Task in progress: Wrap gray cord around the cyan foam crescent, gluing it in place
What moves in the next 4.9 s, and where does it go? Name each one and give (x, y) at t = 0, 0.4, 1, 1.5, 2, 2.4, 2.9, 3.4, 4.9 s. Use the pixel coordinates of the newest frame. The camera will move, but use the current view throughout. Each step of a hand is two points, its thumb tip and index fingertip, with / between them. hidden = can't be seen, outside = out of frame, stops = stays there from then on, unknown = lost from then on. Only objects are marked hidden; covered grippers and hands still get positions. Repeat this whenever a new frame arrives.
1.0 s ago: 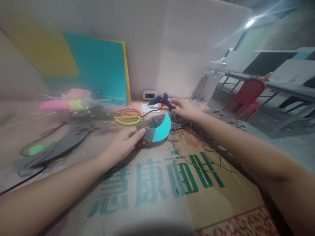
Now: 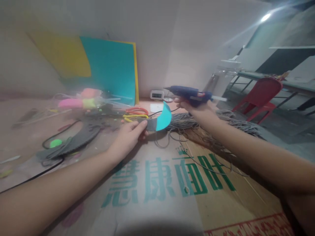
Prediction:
blue hot glue gun: (191, 95) (190, 129) (184, 131) (183, 131) (183, 132) (184, 131) (184, 131) (184, 131) (185, 129)
right hand: (181, 102)/(178, 99) (178, 136)/(180, 135) (178, 136)/(183, 135) (176, 136)/(183, 136) (176, 136)/(184, 137) (175, 136)/(183, 137) (176, 136)/(183, 136) (176, 135)/(183, 135) (179, 132)/(185, 131)

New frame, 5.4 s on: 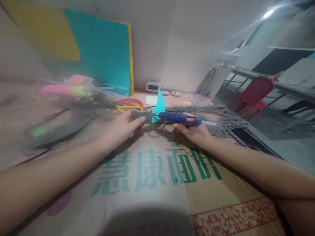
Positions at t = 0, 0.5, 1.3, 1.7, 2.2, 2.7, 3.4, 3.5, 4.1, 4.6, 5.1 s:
cyan foam crescent: (156, 113) (156, 114) (158, 117) (157, 115) (161, 124) (163, 126) (155, 109) (154, 108) (154, 108) (156, 110) (157, 113)
blue hot glue gun: (180, 119) (181, 117) (184, 116) (188, 119) (200, 96) (174, 88) (168, 91) stops
gray cord: (187, 110) (187, 110) (187, 110) (187, 110) (187, 110) (187, 110) (187, 110) (187, 110) (192, 116) (191, 114) (189, 114)
left hand: (145, 118)/(140, 124) (146, 119)/(141, 125) (147, 120)/(143, 125) (145, 115)/(142, 125) (149, 123)/(145, 128) (151, 124)/(146, 130) (146, 117)/(144, 119) (146, 117)/(144, 118) (149, 120)/(146, 118) (144, 116)/(142, 118) (148, 119)/(140, 121)
right hand: (174, 124)/(181, 123) (174, 123)/(182, 122) (176, 121)/(181, 120) (177, 126)/(177, 122) (196, 100)/(184, 108) (171, 94)/(172, 94) (174, 95)/(173, 94) (172, 99)/(169, 100) (157, 128)/(156, 120) (159, 131)/(156, 133) (161, 135)/(157, 136)

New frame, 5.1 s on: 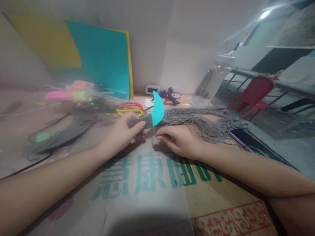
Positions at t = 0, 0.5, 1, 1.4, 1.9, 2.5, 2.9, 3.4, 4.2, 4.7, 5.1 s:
cyan foam crescent: (156, 116) (160, 125) (162, 130) (164, 134) (165, 136) (167, 139) (170, 146) (172, 152) (166, 124) (158, 114) (159, 118)
gray cord: (186, 117) (197, 118) (196, 116) (205, 121) (205, 121) (207, 122) (165, 120) (164, 120) (196, 120) (193, 118) (191, 119)
left hand: (147, 122)/(139, 124) (153, 131)/(145, 131) (154, 133)/(151, 132) (156, 136)/(152, 135) (156, 139)/(153, 137) (157, 141)/(155, 138) (157, 144)/(156, 146) (157, 148)/(156, 151) (154, 133)/(152, 135) (149, 124)/(148, 124) (152, 129)/(147, 133)
right hand: (160, 138)/(156, 139) (164, 124)/(162, 124) (162, 126)/(161, 127) (164, 121)/(164, 122) (163, 122)/(162, 123) (164, 123)/(163, 124) (166, 125)/(170, 126) (164, 129)/(169, 131) (165, 122)/(164, 113) (167, 121)/(168, 124) (162, 125)/(164, 130)

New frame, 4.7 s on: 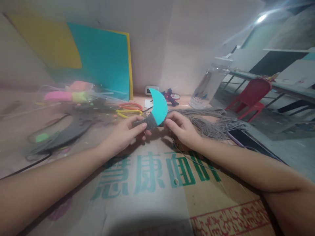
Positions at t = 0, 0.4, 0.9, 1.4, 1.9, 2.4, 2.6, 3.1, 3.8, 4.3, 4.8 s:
cyan foam crescent: (158, 115) (158, 119) (152, 116) (152, 116) (152, 116) (152, 116) (153, 118) (158, 124) (159, 132) (160, 132) (163, 123)
left hand: (149, 125)/(147, 125) (152, 130)/(147, 134) (152, 130)/(150, 134) (152, 131)/(150, 135) (153, 129)/(149, 134) (152, 129)/(150, 132) (153, 131)/(149, 136) (154, 134)/(149, 142) (154, 138)/(149, 145) (155, 139)/(149, 145) (143, 116)/(146, 128)
right hand: (166, 121)/(167, 125) (162, 126)/(164, 130) (162, 130)/(158, 128) (162, 130)/(156, 127) (161, 129)/(168, 129) (164, 127)/(159, 124) (164, 128)/(155, 123) (166, 127)/(157, 125) (166, 130)/(154, 128) (167, 130)/(156, 131) (162, 123)/(162, 127)

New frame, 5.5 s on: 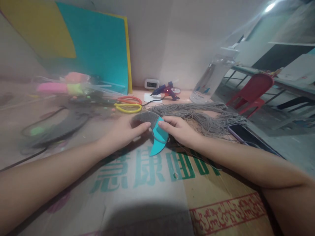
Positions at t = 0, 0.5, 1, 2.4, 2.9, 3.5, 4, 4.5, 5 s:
cyan foam crescent: (159, 128) (159, 130) (159, 130) (157, 129) (158, 131) (156, 130) (154, 123) stops
blue hot glue gun: (166, 90) (166, 90) (166, 90) (166, 90) (166, 89) (175, 73) (189, 119) (180, 127) (179, 129)
gray cord: (189, 112) (189, 112) (188, 113) (182, 111) stops
left hand: (152, 125)/(147, 129) (155, 131)/(150, 136) (155, 133)/(151, 139) (150, 123)/(148, 126) (150, 124)/(149, 125) (150, 123)/(148, 124) (147, 118)/(145, 124) (149, 120)/(146, 122) (149, 120)/(147, 122)
right hand: (157, 124)/(159, 131) (155, 127)/(160, 132) (157, 125)/(160, 131) (179, 99)/(178, 98) (168, 98)/(168, 95) (171, 84)/(167, 85) (177, 129)/(179, 129) (174, 135)/(179, 134) (173, 136)/(174, 129)

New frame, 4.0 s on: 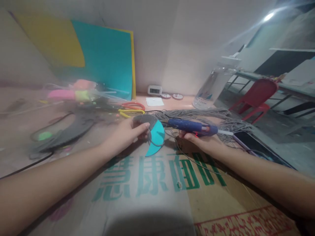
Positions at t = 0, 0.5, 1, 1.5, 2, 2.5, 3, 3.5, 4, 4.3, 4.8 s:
blue hot glue gun: (193, 127) (184, 136) (183, 136) (183, 137) (183, 137) (183, 138) (184, 137) (186, 137) (186, 136) stops
right hand: (180, 135)/(181, 136) (177, 141)/(182, 141) (176, 142)/(177, 136) (176, 143)/(177, 139) (176, 143)/(177, 138) (176, 143)/(178, 141) (177, 142)/(178, 138) (176, 141)/(182, 141) (177, 140)/(182, 139) stops

